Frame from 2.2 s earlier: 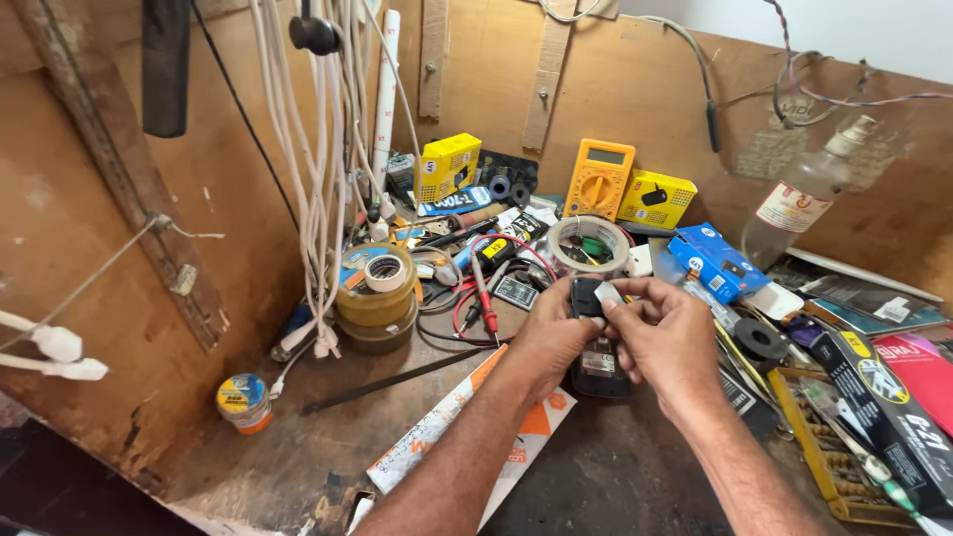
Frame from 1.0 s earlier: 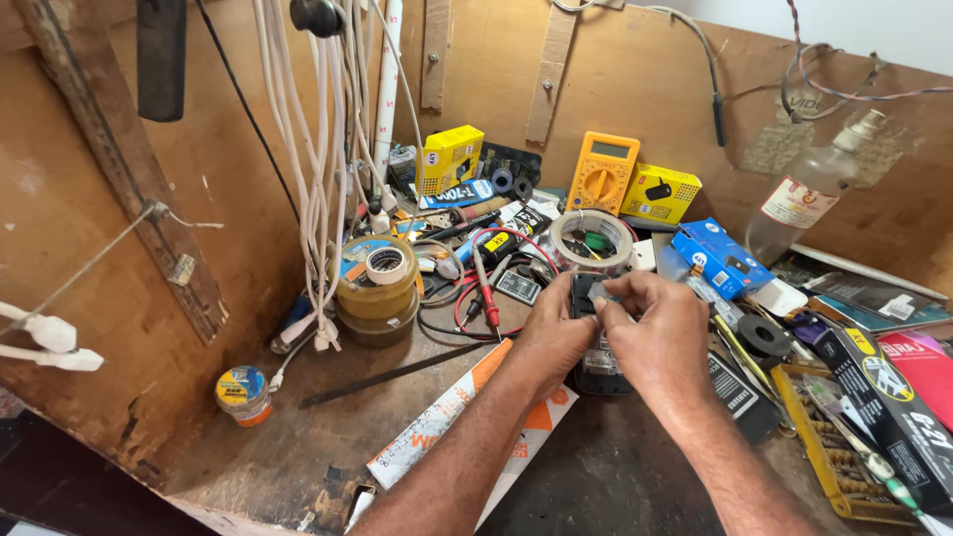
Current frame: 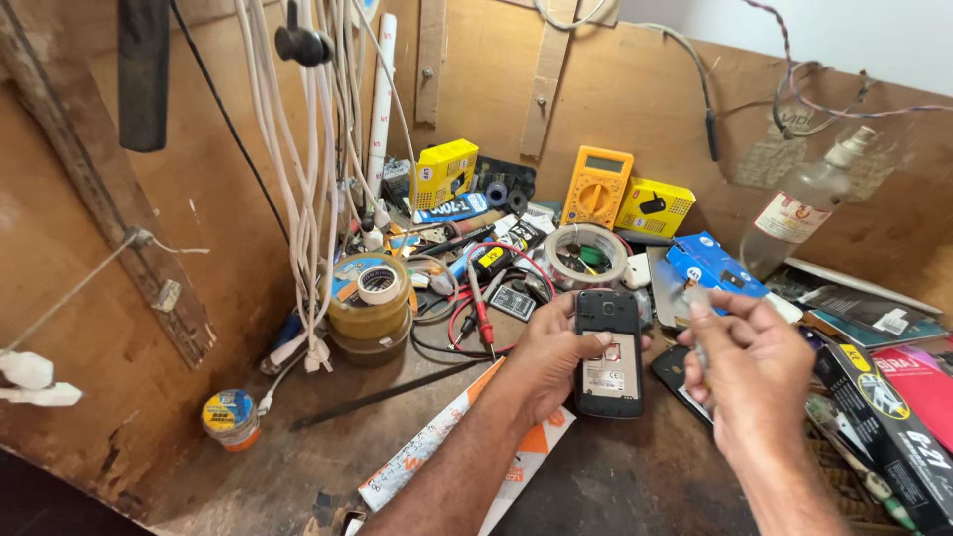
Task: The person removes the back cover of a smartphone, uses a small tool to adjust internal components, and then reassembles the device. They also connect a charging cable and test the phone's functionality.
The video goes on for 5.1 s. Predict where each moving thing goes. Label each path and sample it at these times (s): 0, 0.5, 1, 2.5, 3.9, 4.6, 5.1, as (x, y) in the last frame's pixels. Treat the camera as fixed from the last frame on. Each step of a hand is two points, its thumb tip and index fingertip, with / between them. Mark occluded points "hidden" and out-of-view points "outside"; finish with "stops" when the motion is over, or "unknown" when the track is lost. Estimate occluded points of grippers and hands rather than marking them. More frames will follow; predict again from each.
black smartphone with open back: (608, 353) (602, 346) (604, 347) (626, 307) (559, 288) (562, 295) (563, 301)
white utility knife with blue and yellow label: (700, 342) (651, 340) (640, 345) (703, 319) (628, 328) (625, 330) (617, 335)
left hand: (612, 347)/(620, 303) (606, 333)/(603, 276) (609, 319)/(619, 284) (543, 266)/(583, 282) (576, 302)/(566, 265) (578, 307)/(558, 278) (579, 312)/(556, 289)
right hand: (696, 307)/(705, 303) (628, 337)/(636, 332) (617, 344)/(627, 340) (682, 317)/(679, 320) (613, 326)/(616, 310) (616, 331)/(616, 317) (612, 336)/(610, 326)

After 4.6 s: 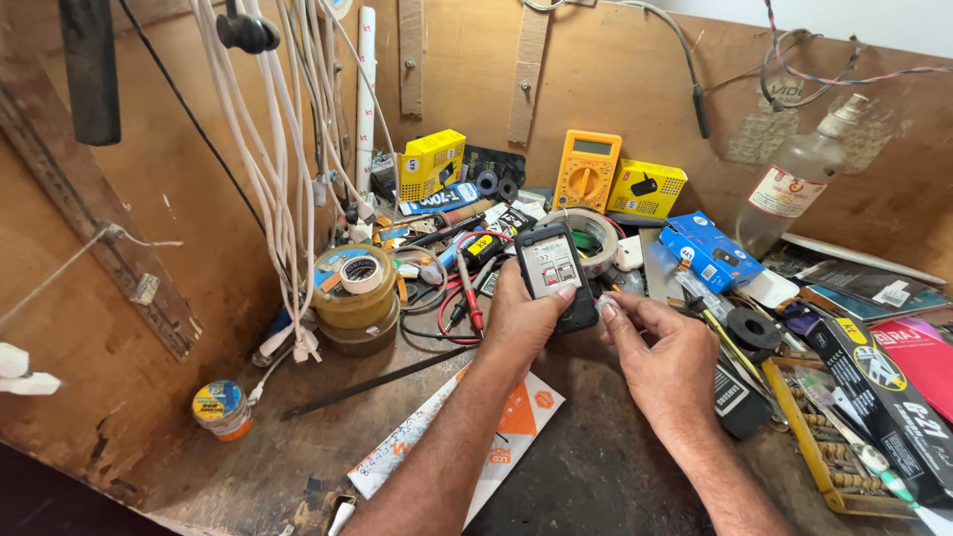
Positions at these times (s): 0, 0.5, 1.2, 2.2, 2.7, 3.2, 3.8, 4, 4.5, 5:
white utility knife with blue and yellow label: (609, 305) (605, 311) (619, 342) (632, 317) (701, 368) (715, 403) stops
small flat phone part: hidden hidden hidden (232, 473) (232, 473) (232, 473) (229, 473) (330, 445) (531, 388) (682, 346)
left hand: (571, 289)/(551, 261) (573, 294)/(550, 271) (573, 290)/(561, 263) (576, 290)/(558, 265) (574, 291)/(553, 263) (573, 292)/(553, 264) (570, 293)/(547, 265) (572, 290)/(547, 264) (566, 287)/(551, 266) (578, 289)/(571, 257)
right hand: (608, 309)/(608, 296) (604, 315)/(603, 306) (606, 310)/(598, 301) (627, 311)/(626, 301) (680, 362)/(688, 345) (647, 345)/(658, 327) (211, 485)/(206, 471) (181, 506)/(204, 478) (431, 328)/(448, 322) (683, 351)/(692, 351)

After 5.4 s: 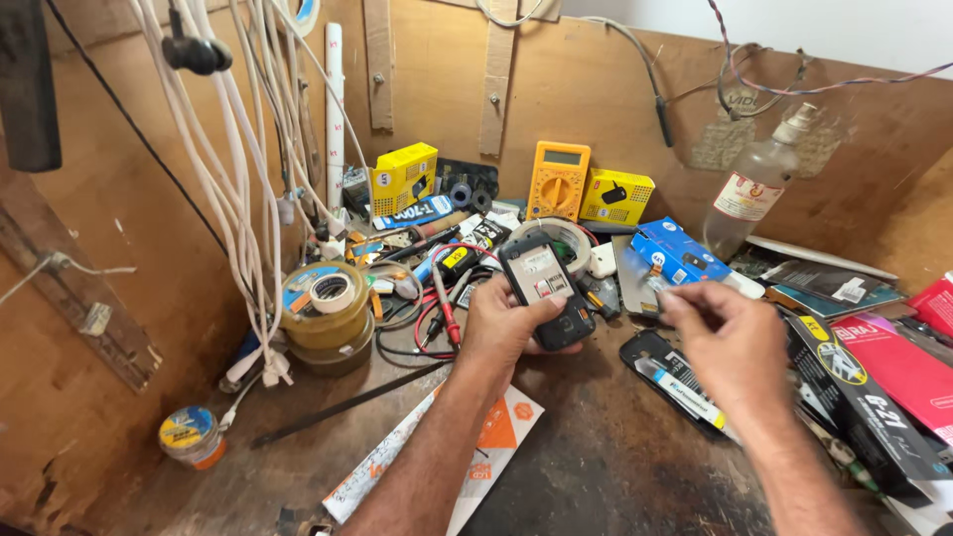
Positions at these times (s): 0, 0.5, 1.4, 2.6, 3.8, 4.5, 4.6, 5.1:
black smartphone with open back: (545, 289) (551, 295) (551, 297) (549, 297) (546, 288) (603, 326) (600, 331) (550, 273)
small flat phone part: (663, 296) (594, 320) (588, 327) (598, 323) hidden (667, 289) (665, 290) (612, 299)
left hand: (560, 299)/(559, 284) (568, 304)/(564, 290) (569, 313)/(565, 287) (562, 308)/(563, 289) (546, 297)/(543, 277) (548, 271)/(611, 300) (565, 290)/(613, 314) (512, 258)/(571, 253)
right hand: (671, 304)/(669, 299) (602, 324)/(604, 311) (593, 335)/(602, 326) (605, 324)/(611, 319) (589, 329)/(604, 304) (662, 302)/(676, 288) (660, 302)/(673, 287) (619, 315)/(624, 306)

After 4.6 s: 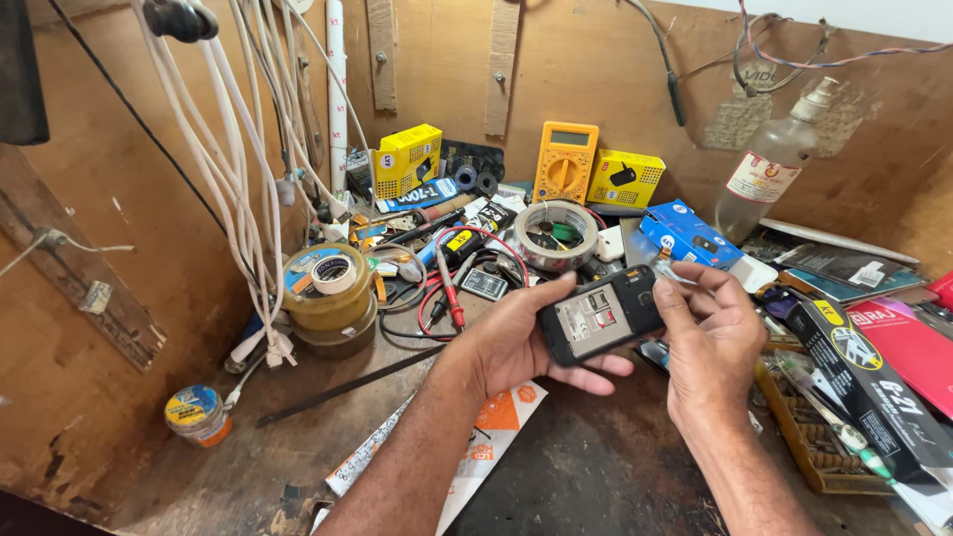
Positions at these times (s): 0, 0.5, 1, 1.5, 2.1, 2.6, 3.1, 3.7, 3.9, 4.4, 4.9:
black smartphone with open back: (602, 314) (549, 256) (507, 233) (506, 262) (494, 247) (495, 251) (553, 286) (546, 286) stops
small flat phone part: (669, 272) (613, 283) hidden hidden hidden hidden hidden hidden hidden hidden hidden
flat orange and white display box: (465, 442) (465, 442) (441, 452) (464, 462) (481, 463) stops
white charging cable: hidden hidden hidden hidden outside (538, 485) (590, 504) (586, 512) (586, 512) (593, 509) (595, 505)
left hand: (565, 272)/(615, 297) (512, 241)/(571, 235) (469, 214)/(532, 217) (482, 228)/(525, 243) (470, 206)/(513, 217) (474, 243)/(497, 237) (567, 300)/(514, 249) (558, 294)/(509, 253) (559, 293)/(506, 252) (561, 293)/(502, 249) (560, 293)/(500, 246)
right hand: (663, 285)/(677, 268) (621, 297)/(626, 288) (498, 395)/(504, 377) (520, 372)/(531, 362) (473, 520)/(475, 532) (591, 416)/(562, 426) (622, 341)/(594, 350) (582, 340)/(585, 343) (580, 336)/(583, 338) (590, 337)/(584, 351) (585, 336)/(578, 356)

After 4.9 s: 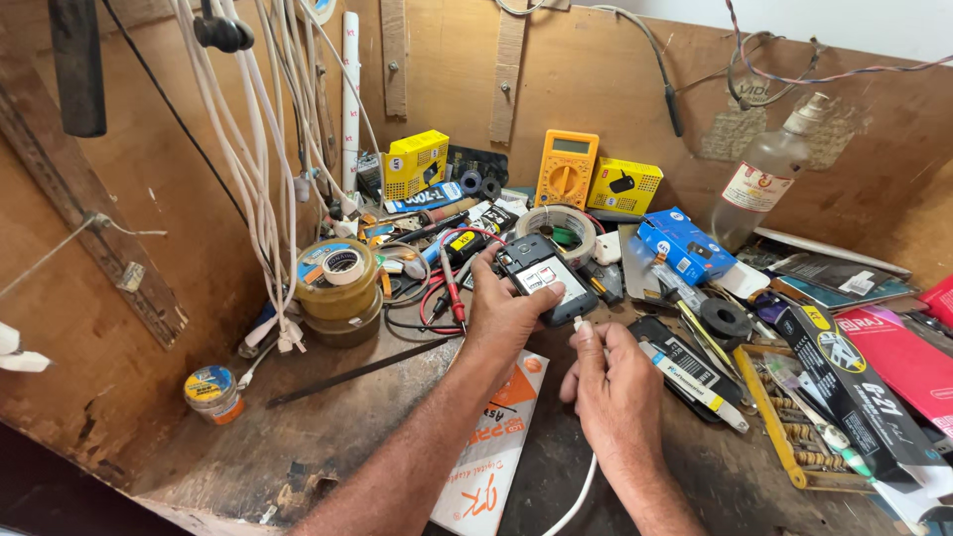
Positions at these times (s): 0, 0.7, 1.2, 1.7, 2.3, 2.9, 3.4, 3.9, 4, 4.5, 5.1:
black smartphone with open back: (545, 280) (547, 280) (552, 284) (518, 259) (570, 349) (560, 367) stops
white charging cable: (585, 487) (584, 476) (588, 489) (579, 414) (531, 428) (525, 442) stops
silver tape roll: (557, 235) (557, 235) (557, 235) (557, 235) (557, 235) (556, 237) (509, 174) (448, 197) (442, 199) (443, 208) (443, 208)
red multimeter probe: (451, 286) (451, 286) (451, 286) (451, 286) (451, 286) (451, 286) (451, 286) (451, 286) (451, 286) (552, 236) (693, 307)
left hand: (559, 291)/(504, 246) (556, 290)/(504, 235) (563, 299)/(517, 235) (521, 264)/(467, 220) (564, 332)/(549, 307) (557, 274)/(559, 257) (508, 189)/(511, 188) (442, 218)/(443, 196) (453, 239)/(456, 223) (520, 240)/(498, 195) (459, 296)/(463, 279)
right hand: (581, 330)/(574, 351) (581, 334)/(573, 350) (576, 343)/(577, 353) (632, 323)/(610, 337) (647, 322)/(625, 340) (634, 322)/(618, 338) (630, 324)/(617, 344) (628, 323)/(615, 339) (629, 323)/(616, 340) (625, 325)/(606, 331) (646, 327)/(619, 326)

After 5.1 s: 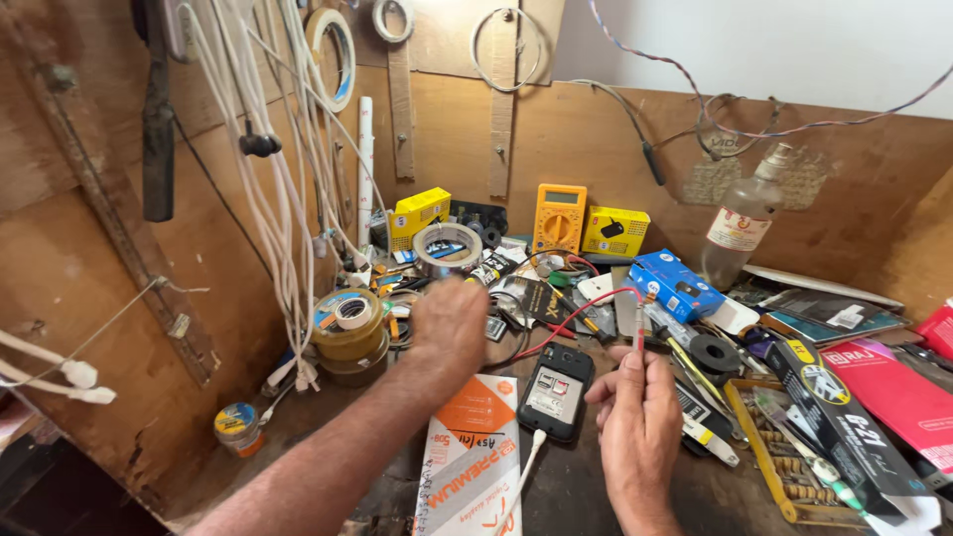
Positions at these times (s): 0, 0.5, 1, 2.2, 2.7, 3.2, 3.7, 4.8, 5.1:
red multimeter probe: (640, 335) (625, 331) (601, 338) (607, 304) (609, 307) (611, 327) (603, 370) (630, 365) (627, 370)
black multimeter probe: (447, 278) (429, 272) (577, 313) (590, 318) (591, 318) (594, 320) (594, 355) (533, 334) (537, 338)
left hand: (465, 334)/(469, 318) (466, 320)/(459, 309) (577, 352)/(565, 338) (569, 224)/(559, 229) (561, 227)/(561, 237) (584, 305)/(588, 323) (593, 381)/(597, 356) (551, 353)/(546, 340) (553, 369)/(549, 359)
right hand: (631, 357)/(610, 357) (621, 361)/(604, 356) (590, 349)/(581, 354) (581, 342)/(590, 349) (583, 343)/(592, 353) (582, 355)/(589, 358) (584, 381)/(584, 378) (609, 391)/(603, 383) (605, 403)/(599, 396)

